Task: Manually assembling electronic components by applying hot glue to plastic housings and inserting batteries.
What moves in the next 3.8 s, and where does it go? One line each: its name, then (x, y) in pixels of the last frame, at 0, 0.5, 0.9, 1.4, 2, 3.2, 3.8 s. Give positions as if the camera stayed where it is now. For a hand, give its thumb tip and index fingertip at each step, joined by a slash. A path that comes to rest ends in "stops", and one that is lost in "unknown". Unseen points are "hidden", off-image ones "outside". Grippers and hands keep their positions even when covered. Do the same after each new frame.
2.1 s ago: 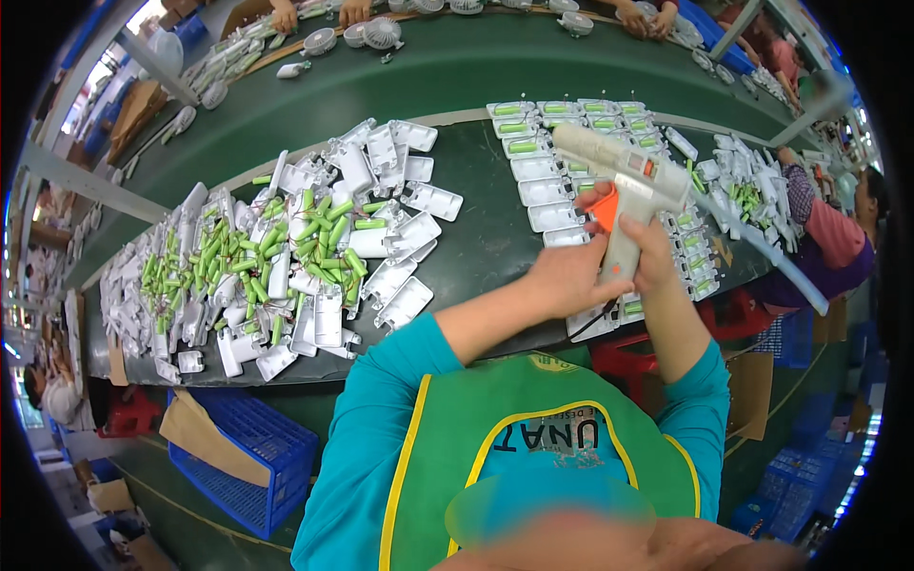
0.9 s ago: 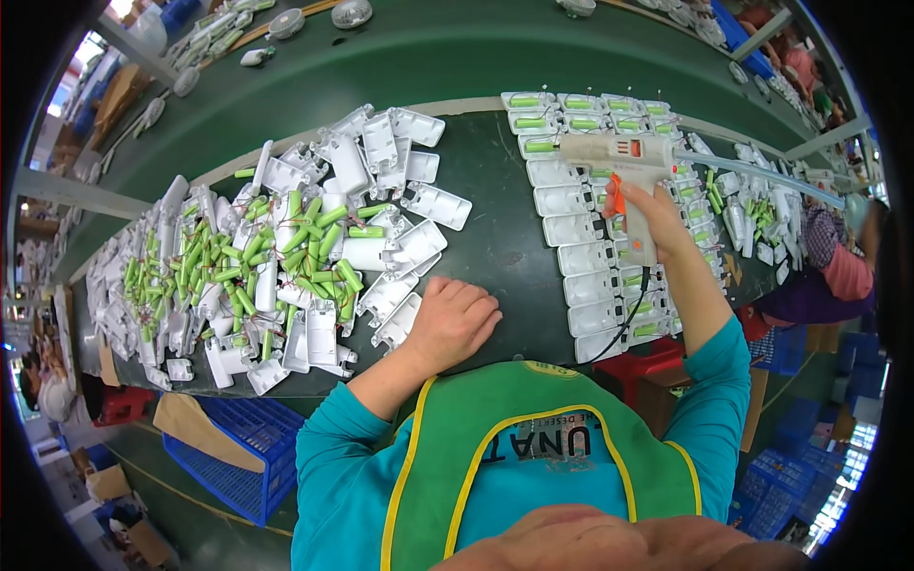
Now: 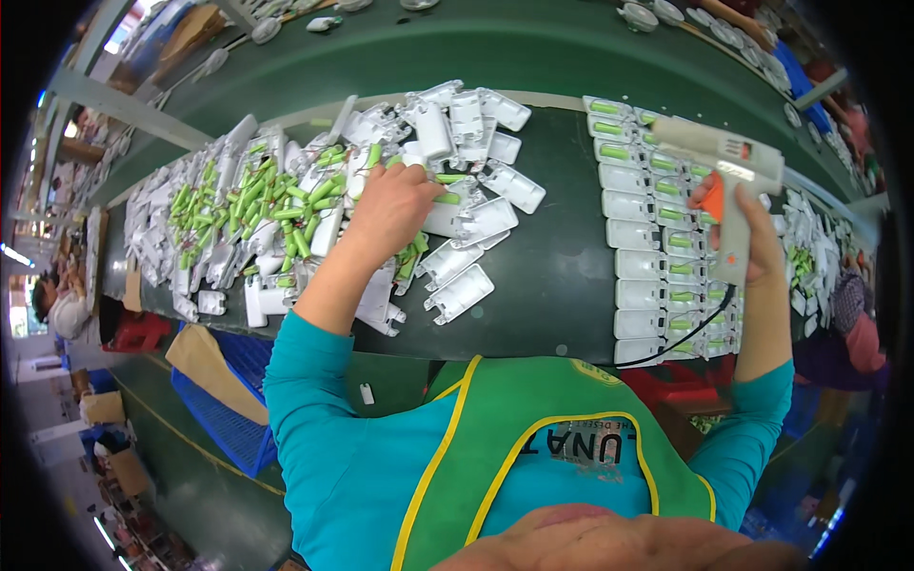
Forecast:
white hot glue gun: (731, 160) (692, 197) (688, 198) (692, 204) (696, 211) (696, 207) (693, 203)
green battery with wire: (477, 220) (517, 251) (548, 276) (550, 290) hidden (620, 181) (617, 178)
left hand: (424, 204)/(438, 194) (424, 193)/(434, 183) (534, 275)/(544, 265) (543, 317)/(560, 304) (601, 179)/(611, 178) (611, 179)/(609, 175) (607, 174)/(607, 172)
right hand: (744, 180)/(712, 178) (686, 219)/(670, 223) (680, 219)/(669, 226) (682, 229)/(672, 236) (692, 228)/(673, 231) (690, 225)/(675, 229) (683, 224)/(673, 229)

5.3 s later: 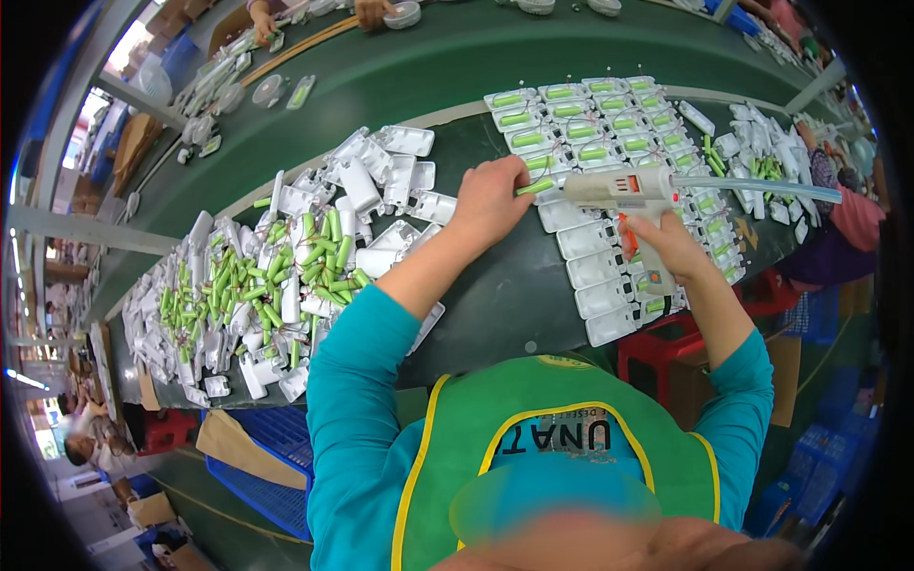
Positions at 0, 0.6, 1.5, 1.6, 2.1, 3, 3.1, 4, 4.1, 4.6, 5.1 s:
white hot glue gun: (633, 193) (641, 192) (653, 191) (664, 194) (647, 197) (647, 198) (647, 198) (648, 196) (655, 200) (633, 219) (651, 214)
green battery with wire: (534, 187) (554, 187) stops
left hand: (530, 198)/(520, 185) (543, 193)/(539, 187) (496, 183)/(494, 169) (422, 185)/(417, 177) (526, 212)/(521, 210) (559, 195)/(558, 195) (559, 192)/(557, 193) (525, 182)/(519, 184) (510, 208)/(500, 212) (365, 295)/(357, 285) (345, 249)/(334, 248)
right hand: (628, 222)/(623, 227) (642, 216)/(627, 220) (651, 217)/(633, 220) (669, 214)/(646, 215) (650, 213)/(629, 224) (646, 222)/(629, 225) (644, 222)/(629, 225) (646, 222)/(630, 221) (655, 230)/(638, 228) (628, 252)/(620, 246) (651, 247)/(641, 235)

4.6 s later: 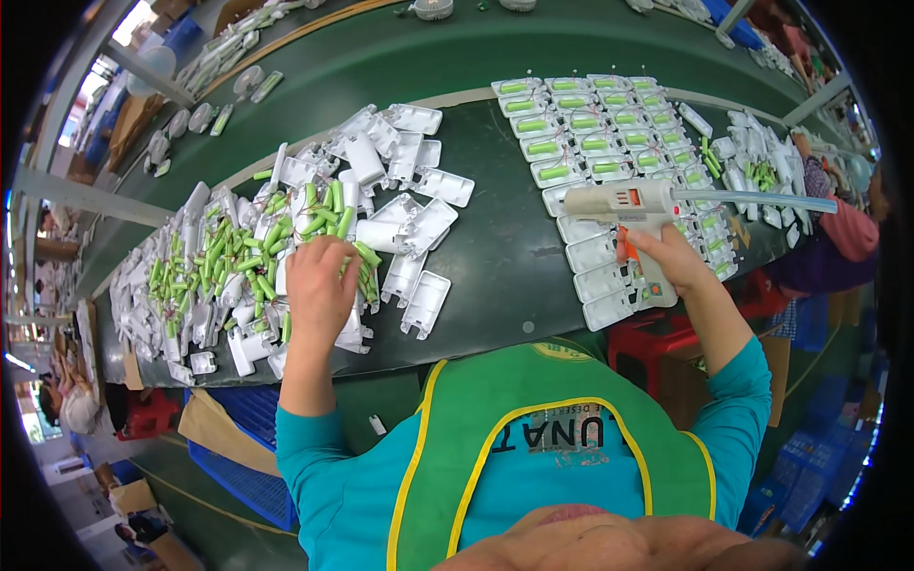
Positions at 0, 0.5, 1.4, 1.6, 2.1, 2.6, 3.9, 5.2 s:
white hot glue gun: (634, 204) (651, 202) (649, 209) (647, 211) (655, 212) (654, 210) (670, 226) (673, 241)
green battery with wire: hidden hidden (514, 242) (520, 251) (567, 198) stops
left hand: (366, 267)/(359, 256) (346, 222)/(335, 221) (503, 252)/(500, 239) (510, 260)/(514, 243) (562, 206)/(562, 194) (562, 202)/(560, 196) (388, 210)/(362, 207) (548, 250)/(550, 246)
right hand: (629, 235)/(621, 231) (650, 233)/(640, 222) (647, 235)/(635, 234) (641, 240)/(632, 241) (658, 238)/(640, 234) (651, 234)/(638, 231) (671, 257)/(651, 245) (672, 273)/(655, 262)

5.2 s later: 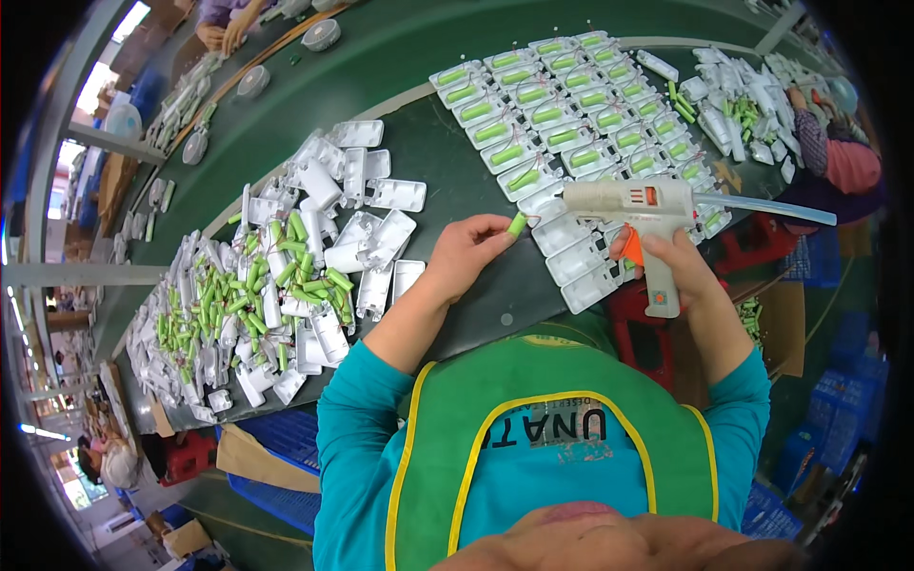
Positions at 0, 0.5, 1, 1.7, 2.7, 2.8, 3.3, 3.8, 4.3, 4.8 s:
white hot glue gun: (643, 204) (648, 224) (663, 205) (632, 179) (647, 215) (639, 221) (635, 216) (640, 223) (663, 212) (658, 237)
green battery with wire: (517, 224) (538, 204) (555, 222) (559, 224) (547, 203) stops
left hand: (509, 238)/(513, 233) (533, 209)/(527, 205) (546, 231)/(539, 222) (550, 239)/(544, 226) (538, 210)/(532, 203) (538, 208)/(534, 203) (541, 206)/(535, 203) (540, 205)/(536, 200) (363, 272)/(359, 267) (351, 287)/(340, 287)
right hand: (646, 240)/(627, 230) (649, 255)/(621, 249) (654, 246)/(631, 215) (611, 225)/(596, 192) (638, 249)/(624, 224) (635, 254)/(620, 235) (630, 248)/(618, 239) (633, 257)/(625, 247) (665, 243)/(642, 229) (659, 270)/(638, 258)

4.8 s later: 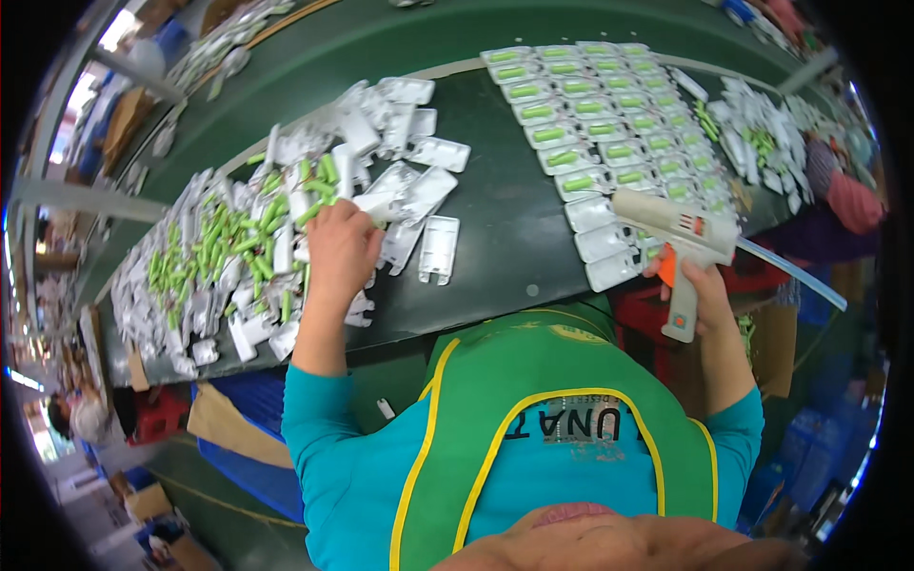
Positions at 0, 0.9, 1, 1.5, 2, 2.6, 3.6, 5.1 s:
white hot glue gun: (687, 231) (671, 241) (672, 241) (683, 245) (682, 245) (680, 242) (674, 276) (683, 269)
green battery with wire: hidden (551, 216) (551, 216) (596, 210) stops
green battery with wire: hidden hidden hidden (508, 232) (508, 232) (508, 232) (512, 224) (605, 239)
left hand: (380, 237)/(369, 235) (535, 234)/(544, 210) (539, 225)/(547, 206) (592, 221)/(590, 208) (585, 220)/(585, 212) (586, 220)/(586, 213) (514, 236)/(515, 221) (596, 248)/(594, 240)
right hand: (686, 261)/(665, 250) (661, 271)/(656, 265) (661, 272)/(656, 266) (682, 275)/(664, 257) (676, 274)/(661, 261) (672, 269)/(662, 257) (667, 307)/(656, 296) (674, 299)/(664, 289)

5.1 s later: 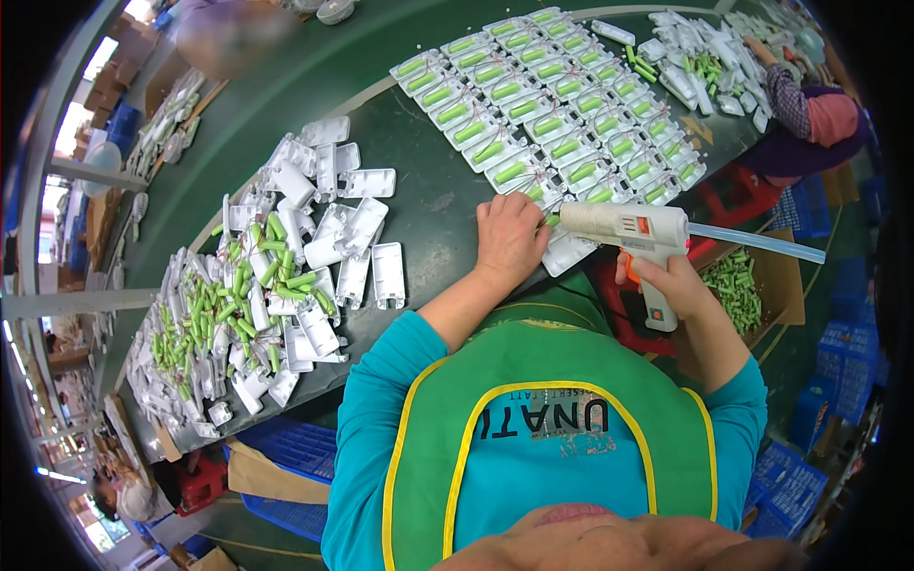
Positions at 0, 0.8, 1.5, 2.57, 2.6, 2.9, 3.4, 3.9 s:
white hot glue gun: (638, 230) (662, 226) (650, 239) (653, 249) (653, 251) (643, 271) (649, 269) (662, 271)
green battery with wire: hidden hidden (276, 253) (468, 253) (467, 253) (481, 252) (553, 253) (565, 246)
left hand: (545, 231)/(539, 224) (380, 256)/(374, 246) (279, 261)/(271, 248) (466, 262)/(462, 246) (465, 262)/(462, 246) (479, 261)/(475, 247) (552, 260)/(547, 247) (562, 253)/(557, 245)
right hand: (635, 264)/(624, 255) (664, 260)/(646, 246) (649, 276)/(633, 260) (648, 289)/(633, 260) (650, 292)/(635, 261) (638, 312)/(628, 287) (642, 308)/(638, 284) (659, 311)/(647, 279)

